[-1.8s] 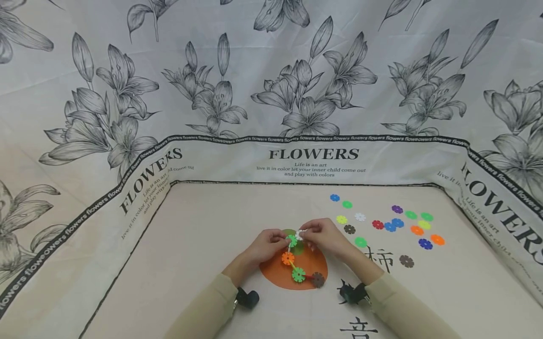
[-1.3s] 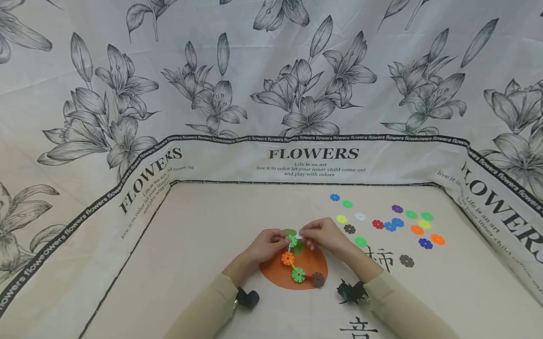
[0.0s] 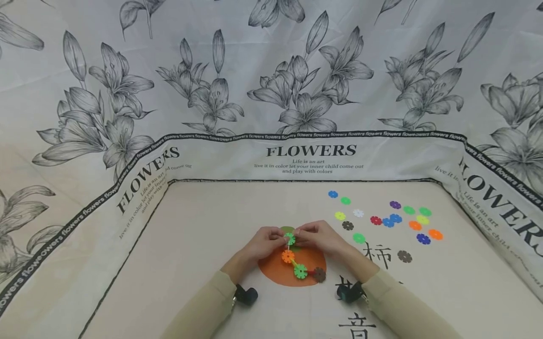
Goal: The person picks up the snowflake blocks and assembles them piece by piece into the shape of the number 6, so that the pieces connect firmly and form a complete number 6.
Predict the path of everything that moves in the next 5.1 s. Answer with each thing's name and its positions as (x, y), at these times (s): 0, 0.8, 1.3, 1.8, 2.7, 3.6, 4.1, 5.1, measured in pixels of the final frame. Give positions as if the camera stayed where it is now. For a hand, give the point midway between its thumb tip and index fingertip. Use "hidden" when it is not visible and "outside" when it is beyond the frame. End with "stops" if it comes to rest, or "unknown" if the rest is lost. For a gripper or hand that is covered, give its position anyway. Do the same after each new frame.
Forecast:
multicolored snowflake block chain: (289, 258) (289, 257) (288, 258) (289, 258) (289, 257) (288, 258) (294, 262) (296, 270)
white snowflake block: (294, 233) (294, 233) (294, 233) (295, 233) (295, 233) (294, 234) (294, 234) (289, 244)
brown snowflake block: (348, 225) (347, 225) (347, 225) (335, 221) (307, 226) (300, 228) (297, 227) (291, 236)
right hand: (302, 233) (354, 222) (356, 224) (342, 221) (315, 225) (310, 227) (306, 226) (334, 221)

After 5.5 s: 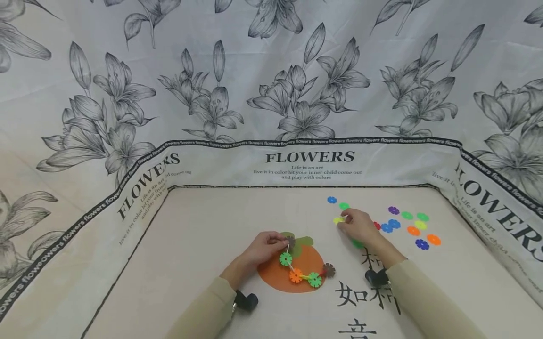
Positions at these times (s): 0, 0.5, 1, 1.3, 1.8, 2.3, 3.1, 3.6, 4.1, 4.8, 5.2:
yellow snowflake block: (339, 220) (337, 222) (326, 227) (317, 228) (306, 234) (299, 238) (295, 240) stops
right hand: (348, 220) (348, 220) (335, 226) (328, 229) (316, 235) (309, 238) (304, 245) (303, 243) (334, 229) (366, 240) (364, 242)

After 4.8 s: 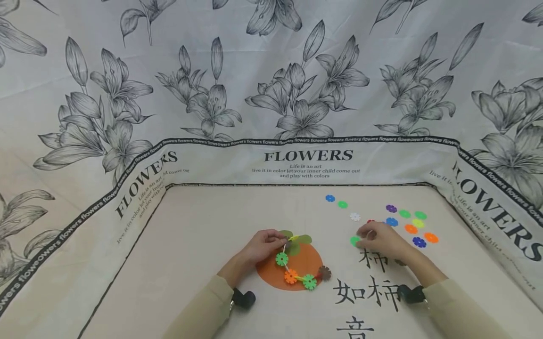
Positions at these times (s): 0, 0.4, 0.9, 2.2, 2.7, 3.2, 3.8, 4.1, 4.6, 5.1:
multicolored snowflake block chain: (291, 276) (290, 276) (291, 276) (292, 274) (290, 274) (289, 274) (291, 275) (290, 277) (292, 277) (306, 281)
white snowflake block: (284, 249) (284, 249) (283, 249) (283, 249) (281, 248) (280, 249) (282, 250) (282, 251) (284, 251) (286, 264)
brown snowflake block: (288, 243) (288, 243) (287, 243) (286, 242) (284, 242) (284, 242) (286, 244) (286, 246) (287, 245) (283, 255)
yellow snowflake block: (294, 238) (293, 238) (293, 237) (291, 237) (289, 236) (288, 237) (291, 239) (291, 240) (292, 239) (286, 249)
green snowflake block: (356, 241) (355, 241) (333, 238) (299, 234) (298, 234) (296, 235) (299, 239) (299, 240) (298, 239) (292, 240)
right hand: (363, 238) (362, 240) (342, 236) (310, 233) (308, 233) (307, 233) (307, 238) (307, 239) (306, 238) (301, 239)

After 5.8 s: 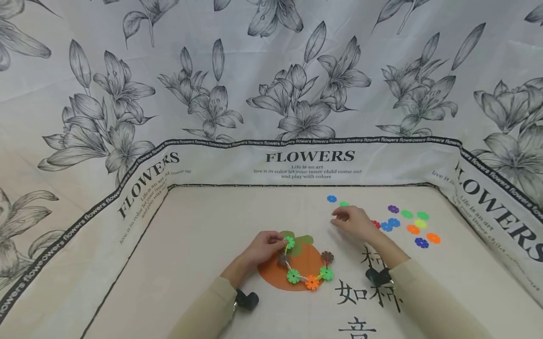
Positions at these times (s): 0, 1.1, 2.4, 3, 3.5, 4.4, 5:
white snowflake block: hidden (341, 221) (299, 238) (296, 240) stops
right hand: (339, 218) (351, 219) (309, 240) (304, 244) (304, 242) (353, 203) (349, 210)

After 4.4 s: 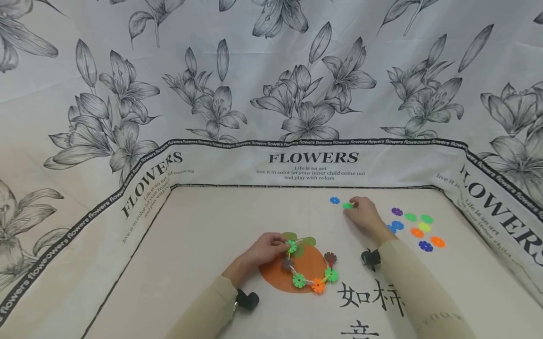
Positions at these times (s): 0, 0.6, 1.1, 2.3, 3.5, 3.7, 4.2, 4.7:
green snowflake block: (292, 246) (292, 245) (292, 245) (289, 247) (286, 254) stops
white snowflake block: (298, 242) (297, 241) (297, 239) (295, 240) (289, 246) stops
green snowflake block: (347, 206) (342, 211) (320, 224) (301, 236) (295, 239) stops
right hand: (356, 205) (352, 212) (330, 223) (312, 235) (304, 235) (304, 233) (329, 211) (343, 199)

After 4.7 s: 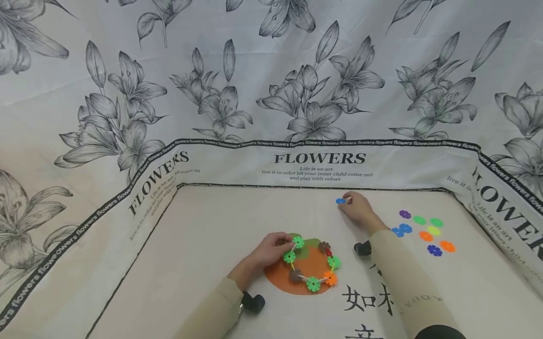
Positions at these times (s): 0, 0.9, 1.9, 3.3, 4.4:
blue snowflake block: (341, 201) (333, 223) (308, 242) stops
right hand: (349, 201) (342, 221) (320, 245) (346, 226) (393, 229)

